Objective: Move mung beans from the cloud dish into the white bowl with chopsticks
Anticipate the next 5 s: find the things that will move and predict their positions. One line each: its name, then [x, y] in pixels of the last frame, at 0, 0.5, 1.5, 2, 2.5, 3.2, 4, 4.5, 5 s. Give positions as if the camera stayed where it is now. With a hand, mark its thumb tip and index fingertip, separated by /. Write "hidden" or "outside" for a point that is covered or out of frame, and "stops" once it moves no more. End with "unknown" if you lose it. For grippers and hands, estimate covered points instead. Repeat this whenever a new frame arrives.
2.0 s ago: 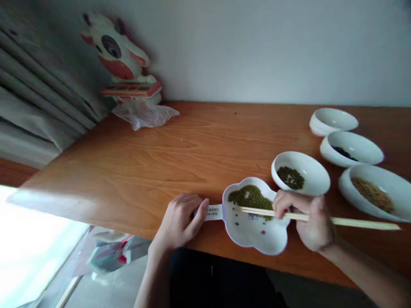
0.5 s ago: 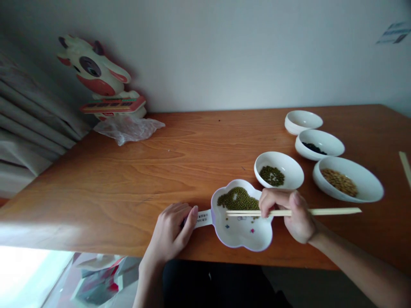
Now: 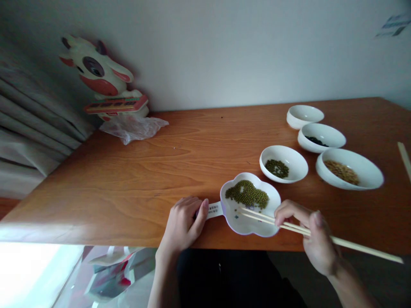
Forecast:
pair of wooden chopsticks: [310, 233] [304, 233] [307, 228] [315, 238] [302, 229] [301, 226] [301, 226] [298, 219] [303, 220]
right hand: [317, 216]/[280, 231] [305, 218]/[276, 231] [297, 209]/[280, 227] [291, 218]/[286, 237] [294, 211]/[273, 226] [294, 211]/[272, 226] [302, 212]/[269, 224] [297, 202]/[269, 222] [311, 204]/[274, 222]

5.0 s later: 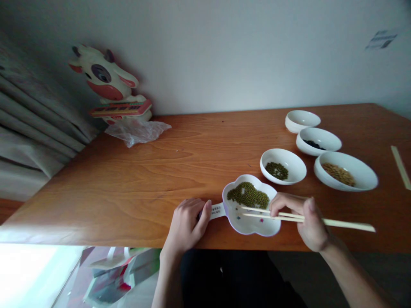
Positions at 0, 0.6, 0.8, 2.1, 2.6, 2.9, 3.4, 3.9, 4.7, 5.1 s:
pair of wooden chopsticks: [302, 219] [302, 217] [329, 214] [304, 222] [351, 201] [349, 214] [311, 223] [330, 225] [339, 233] [341, 233]
right hand: [309, 204]/[275, 222] [315, 196]/[277, 221] [383, 201]/[306, 217] [313, 204]/[278, 223] outside/[347, 199] [397, 199]/[324, 207] [326, 204]/[285, 222] [367, 208]/[301, 223] [361, 214]/[307, 231] [346, 209]/[305, 230]

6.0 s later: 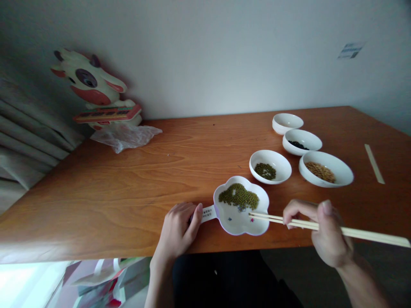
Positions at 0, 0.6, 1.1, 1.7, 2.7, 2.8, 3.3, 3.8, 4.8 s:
pair of wooden chopsticks: [319, 227] [317, 226] [314, 224] [351, 199] [322, 228] [320, 226] [323, 223] [344, 197] [303, 222]
right hand: [322, 205]/[290, 230] [321, 205]/[289, 228] [317, 203]/[287, 228] outside/[330, 193] [318, 206]/[295, 230] [315, 205]/[294, 230] [326, 201]/[294, 228] [387, 177]/[313, 190] [312, 200]/[279, 223]

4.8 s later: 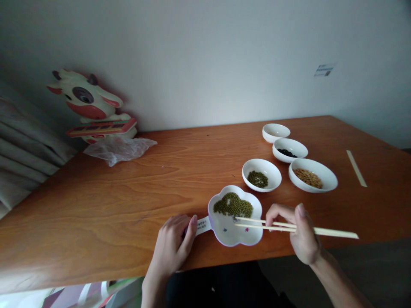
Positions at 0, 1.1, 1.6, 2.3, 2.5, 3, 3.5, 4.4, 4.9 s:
pair of wooden chopsticks: [293, 228] [323, 205] [296, 230] [301, 236] [301, 234] [306, 233] [307, 231] [307, 230] [301, 236]
right hand: [299, 206]/[272, 231] [367, 190]/[303, 200] [307, 210]/[276, 231] [309, 218]/[277, 236] [310, 216]/[277, 236] [309, 212]/[281, 235] [314, 209]/[281, 233] [298, 207]/[283, 235] [299, 214]/[275, 237]

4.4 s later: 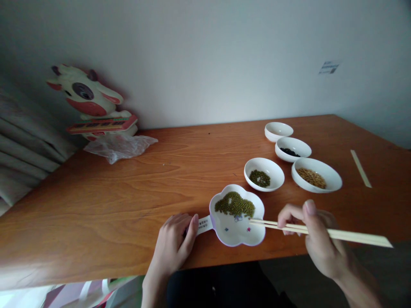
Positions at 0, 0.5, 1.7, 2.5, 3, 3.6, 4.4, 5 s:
pair of wooden chopsticks: [312, 231] [306, 237] [319, 228] [297, 236] [291, 235] [292, 232] [312, 222] [287, 230]
right hand: [303, 207]/[287, 236] [304, 215]/[279, 238] [335, 207]/[289, 227] [311, 218]/[272, 235] [307, 221]/[267, 234] [304, 214]/[267, 232] [349, 206]/[290, 218] [298, 212]/[265, 231]

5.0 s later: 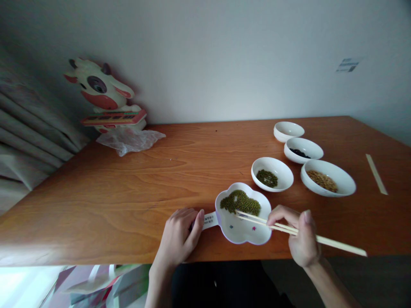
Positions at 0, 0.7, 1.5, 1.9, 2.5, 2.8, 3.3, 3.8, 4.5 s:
pair of wooden chopsticks: [295, 232] [295, 230] [298, 234] [298, 225] [299, 227] [296, 225] [297, 224] [331, 202] [293, 220]
right hand: [309, 214]/[271, 231] [315, 215]/[271, 229] [316, 217]/[274, 231] [322, 212]/[277, 224] [318, 212]/[274, 225] [313, 210]/[273, 224] [313, 207]/[273, 224] [396, 195]/[318, 197] [306, 202]/[270, 218]

